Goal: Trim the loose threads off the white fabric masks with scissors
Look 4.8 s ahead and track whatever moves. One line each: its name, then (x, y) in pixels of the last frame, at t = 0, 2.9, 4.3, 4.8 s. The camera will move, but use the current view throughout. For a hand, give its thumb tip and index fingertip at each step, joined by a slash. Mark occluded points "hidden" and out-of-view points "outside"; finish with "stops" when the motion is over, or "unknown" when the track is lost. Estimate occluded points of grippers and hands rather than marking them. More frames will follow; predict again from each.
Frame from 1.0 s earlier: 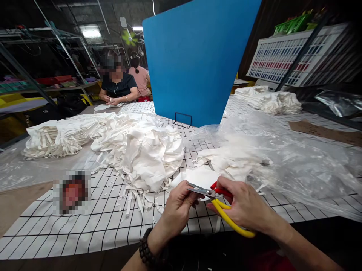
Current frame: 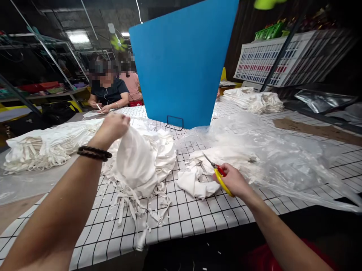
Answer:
red and yellow scissors: (218, 174) (259, 170) (200, 177) (211, 184)
white fabric mask: (196, 183) (204, 200) (191, 186) (197, 188)
right hand: (212, 177)/(219, 175) (232, 173)/(241, 164) (196, 186)/(197, 176) unknown

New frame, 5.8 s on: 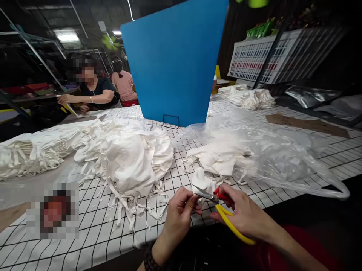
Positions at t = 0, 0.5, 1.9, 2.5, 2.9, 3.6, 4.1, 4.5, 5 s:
red and yellow scissors: (219, 203) (220, 208) (221, 180) (221, 140) (225, 185) (242, 158) (216, 204) (219, 224) (194, 181)
white fabric mask: (204, 184) (203, 185) (199, 189) (189, 161) (188, 195) (175, 154) (179, 180) (178, 183) (173, 174)
left hand: (196, 196)/(199, 203) (197, 200)/(201, 208) (176, 200)/(182, 209) (162, 179)/(168, 185) (155, 186)/(157, 192) (156, 101)/(160, 105) (194, 199)/(202, 216) (198, 204)/(203, 207) (179, 196)/(182, 196)
right hand: (217, 213)/(221, 203) (214, 219)/(221, 206) (216, 183)/(221, 178) (210, 145)/(216, 139) (220, 196)/(224, 188) (225, 165)/(228, 161) (201, 209)/(208, 205) (212, 223)/(216, 215) (183, 186)/(190, 178)

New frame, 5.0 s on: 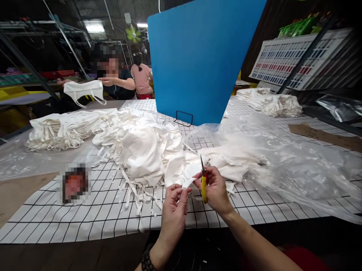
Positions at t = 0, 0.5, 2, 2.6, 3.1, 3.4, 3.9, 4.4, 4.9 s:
red and yellow scissors: (204, 179) (214, 199) (243, 182) (211, 199) (193, 240) (234, 209) (232, 170) (226, 194) (242, 202)
white fabric mask: (182, 169) (183, 171) (164, 150) (150, 148) stops
white fabric mask: hidden hidden hidden (231, 177) (238, 195) (233, 174) (210, 162) (216, 167) (215, 168)
left hand: (188, 191)/(190, 192) (188, 192)/(192, 197) (155, 122)/(156, 125) (204, 170)/(210, 184) (221, 192)/(222, 195) (215, 186)/(212, 182) (189, 179)/(191, 187) (217, 193)/(219, 199) (212, 185)/(214, 189)
right hand: (192, 182)/(200, 176) (207, 207)/(214, 193) (234, 183)/(240, 183) (210, 201)/(210, 193) (199, 249)/(196, 236) (228, 210)/(234, 208) (228, 174)/(231, 171) (218, 196)/(223, 189) (230, 204)/(237, 194)

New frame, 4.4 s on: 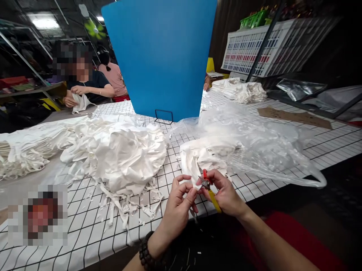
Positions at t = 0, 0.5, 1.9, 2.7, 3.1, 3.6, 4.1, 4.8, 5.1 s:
red and yellow scissors: (208, 187) (223, 191) (226, 184) (209, 168) (190, 171) (184, 167) (188, 174) (199, 178) (188, 186)
white fabric mask: (195, 163) (194, 164) (190, 173) (186, 184) (189, 199) (186, 204) (187, 203) (188, 200) (181, 196)
left hand: (197, 189)/(200, 194) (193, 182)/(196, 185) (197, 205)/(199, 209) (179, 158)/(179, 162) (180, 180)/(182, 171) (176, 178)/(178, 183) (168, 179)/(170, 180) (177, 185)/(177, 190) (160, 202)/(163, 208)
right hand: (201, 191)/(205, 182) (213, 196)/(218, 185) (213, 187)/(223, 185) (199, 171)/(206, 170) (181, 175)/(188, 168) (181, 171)/(183, 162) (180, 185)/(184, 174) (191, 188)/(196, 178) (190, 188)/(191, 181)

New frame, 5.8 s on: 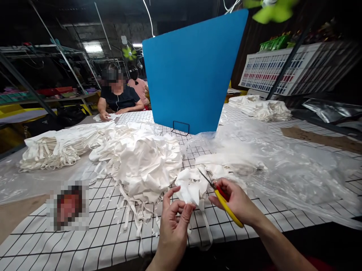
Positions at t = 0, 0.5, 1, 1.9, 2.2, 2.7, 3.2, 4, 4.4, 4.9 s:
red and yellow scissors: (218, 194) (227, 218) (223, 219) (226, 223) (227, 222) (278, 202) (231, 177) (250, 138) (241, 129) (219, 174)
white fabric mask: (191, 185) (195, 186) (195, 185) (196, 186) (196, 185) (197, 187) (163, 152) (152, 161) stops
white fabric mask: (222, 173) (222, 173) (222, 173) (222, 173) (222, 173) (222, 173) (246, 175) (234, 190) (236, 184) (215, 201)
left hand: (192, 204)/(193, 213) (198, 209)/(204, 215) (201, 212)/(207, 218) (204, 214)/(209, 225) (202, 211)/(206, 219) (201, 185)/(197, 184) (176, 155)/(167, 149) (192, 168)/(189, 171) (202, 196)/(197, 206) (201, 183)/(202, 190)
right hand: (210, 200)/(217, 193) (224, 231)/(228, 215) (221, 229)/(224, 214) (220, 232)/(232, 222) (220, 231)/(234, 223) (262, 200)/(273, 201) (228, 178)/(231, 173) (237, 143)/(242, 142) (228, 135)/(235, 132) (206, 184)/(210, 176)

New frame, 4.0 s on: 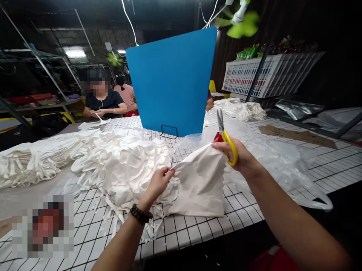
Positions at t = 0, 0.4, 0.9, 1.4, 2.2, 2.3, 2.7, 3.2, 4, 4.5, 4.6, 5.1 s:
red and yellow scissors: (224, 138) (218, 130) (202, 173) (221, 202) (214, 211) (214, 211) (214, 213) (204, 212) (200, 218) (213, 212) (213, 217) (210, 216)
white fabric mask: (201, 184) (204, 180) (196, 199) (193, 198) (189, 191) (189, 190) (191, 189) (191, 194) (182, 200) (181, 199) stops
left hand: (178, 169)/(177, 173) (186, 195)/(183, 206) (183, 183)/(186, 190) (192, 192)/(194, 198) (195, 201)/(198, 209) (195, 201)/(198, 210) (194, 200)/(197, 209) (174, 189)/(175, 194) (184, 237)/(184, 248) (190, 230)/(195, 237) (194, 230)/(198, 236) (192, 221)/(196, 229)
right hand: (214, 143)/(219, 142) (207, 136)/(213, 133) (190, 183)/(195, 176) (212, 213)/(220, 200) (209, 218)/(216, 208) (210, 218)/(217, 210) (207, 218)/(220, 212) (205, 213)/(207, 209) (195, 224)/(200, 218) (202, 215)/(210, 209) (204, 219)/(209, 210) (198, 221)/(206, 212)

